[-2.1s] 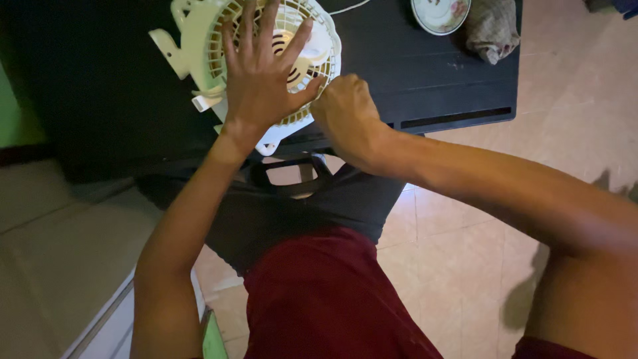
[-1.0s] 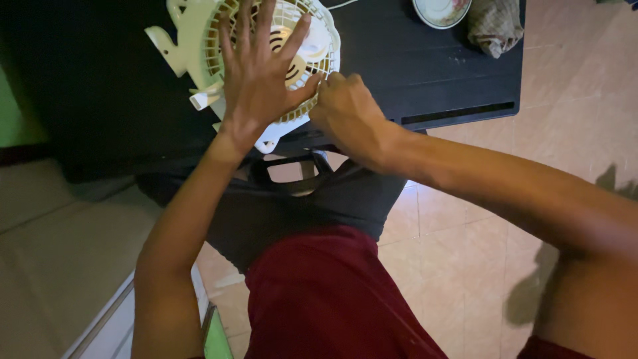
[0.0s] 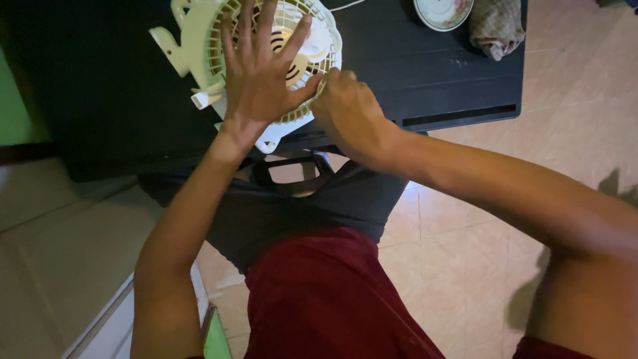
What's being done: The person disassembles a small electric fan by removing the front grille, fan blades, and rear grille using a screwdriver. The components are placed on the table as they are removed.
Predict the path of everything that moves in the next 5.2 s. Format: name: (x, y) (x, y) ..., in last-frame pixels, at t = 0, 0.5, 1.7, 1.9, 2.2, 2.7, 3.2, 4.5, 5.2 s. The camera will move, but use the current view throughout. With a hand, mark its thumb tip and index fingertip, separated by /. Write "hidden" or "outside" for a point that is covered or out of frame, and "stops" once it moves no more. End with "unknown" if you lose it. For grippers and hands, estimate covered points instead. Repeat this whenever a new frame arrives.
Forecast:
right hand: (336, 108)/(332, 93) (336, 109)/(331, 100) (328, 116)/(325, 108) (339, 103)/(335, 87) (337, 110)/(336, 98) (343, 115)/(340, 106) (335, 107)/(338, 99) (332, 115)/(334, 112) (343, 114)/(338, 104)

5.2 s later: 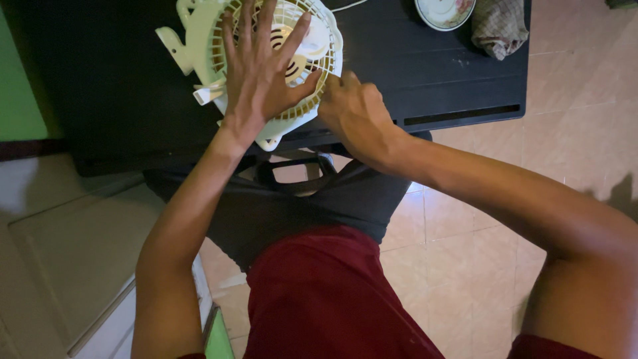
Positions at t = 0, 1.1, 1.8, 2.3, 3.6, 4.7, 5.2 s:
right hand: (344, 113)/(340, 102) (334, 112)/(335, 108) (333, 111)/(335, 106) (340, 114)/(342, 111) (336, 94)/(338, 85) (324, 101)/(328, 90) (337, 111)/(339, 106)

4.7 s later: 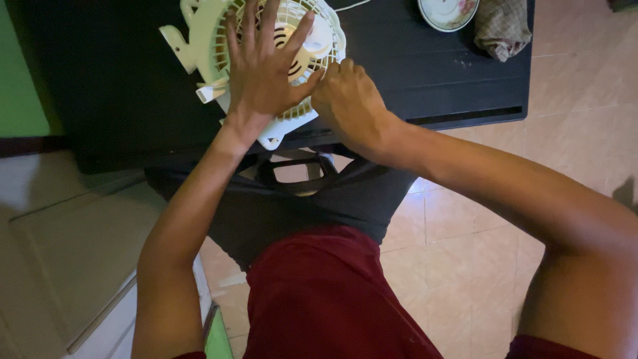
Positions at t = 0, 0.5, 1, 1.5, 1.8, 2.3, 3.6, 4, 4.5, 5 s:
small yellow, blue and white electric fan: (266, 50) (267, 50) (267, 50) (268, 56) (284, 57) (280, 56) (197, 41) (204, 35) (189, 25) outside
left hand: (321, 75)/(311, 14) (320, 73)/(309, 15) (316, 77)/(307, 14) (319, 72)/(307, 13) (318, 66)/(301, 6) (310, 52)/outside (153, 120)/(173, 79) (157, 114)/(178, 76) (168, 117)/(165, 82) (212, 95)/(194, 78)
right hand: (330, 99)/(334, 88) (342, 110)/(345, 105) (369, 91)/(349, 82) (387, 82)/(393, 73) (345, 104)/(337, 92) (326, 112)/(323, 76) (188, 111)/(176, 60) (206, 140)/(159, 98) (208, 110)/(185, 76) (231, 85)/(210, 38)

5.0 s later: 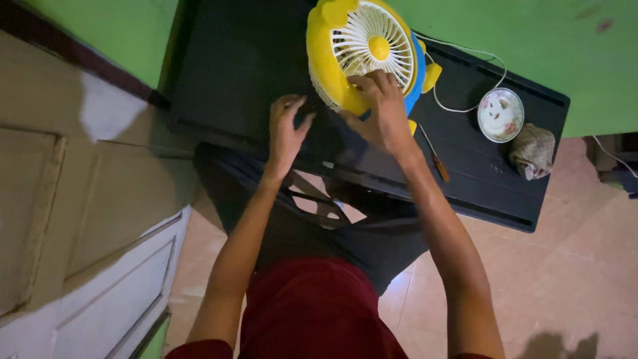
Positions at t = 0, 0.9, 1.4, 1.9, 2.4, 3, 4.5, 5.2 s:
small yellow, blue and white electric fan: (367, 58) (388, 64) (379, 77) (391, 104) (388, 88) (427, 76) (437, 82) (434, 81)
screwdriver with brown handle: (435, 155) (435, 155) (435, 155) (435, 155) (435, 155) (435, 155) (435, 155) (440, 168)
left hand: (310, 115)/(304, 99) (359, 128)/(360, 125) (341, 79)/(324, 59) (336, 163)/(334, 158) (295, 91)/(303, 78) (314, 69)/(314, 66) (472, 107)/(493, 69) (474, 71)/(475, 28)
right hand: (344, 114)/(351, 80) (418, 150)/(418, 144) (532, 131)/(531, 125) (418, 138)/(439, 116) (355, 153)/(359, 105) (465, 77)/(488, 37) (527, 136)/(529, 132) (448, 174)/(454, 170)

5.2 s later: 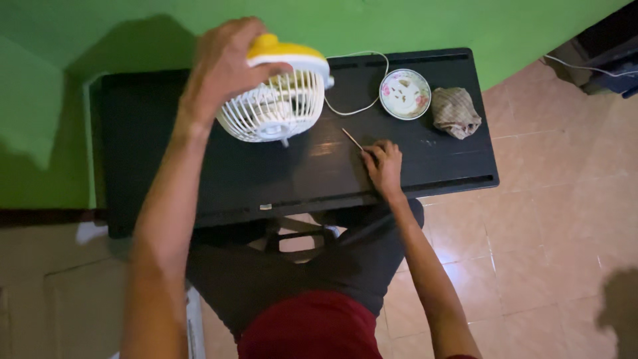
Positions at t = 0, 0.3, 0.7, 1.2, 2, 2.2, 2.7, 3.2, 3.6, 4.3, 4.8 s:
small yellow, blue and white electric fan: (274, 90) (245, 78) (239, 118) (231, 138) (228, 142) (227, 141) (224, 130) (231, 136) (228, 122) (237, 118) (232, 125)
screwdriver with brown handle: (363, 150) (370, 148) (369, 150) (357, 152) (339, 88) (320, 103) (292, 117) (295, 98) (336, 129) (321, 141) (301, 145)
left hand: (289, 69)/(271, 36) (171, 38)/(181, 40) (163, 100)/(195, 110) (163, 141)/(188, 139) (161, 144)/(188, 150) (161, 147)/(185, 150) (162, 148)/(190, 152) (167, 146)/(191, 155) (251, 115)/(220, 90) (275, 141)/(245, 100) (275, 142)/(245, 103)
right hand: (364, 153)/(367, 147) (373, 148)/(374, 146) (369, 152)/(373, 154) (357, 157)/(356, 151) (329, 92)/(337, 80) (315, 117)/(316, 112) (285, 129)/(280, 115) (301, 115)/(297, 100) (333, 122)/(334, 120) (328, 135)/(332, 138) (313, 148)/(310, 148)

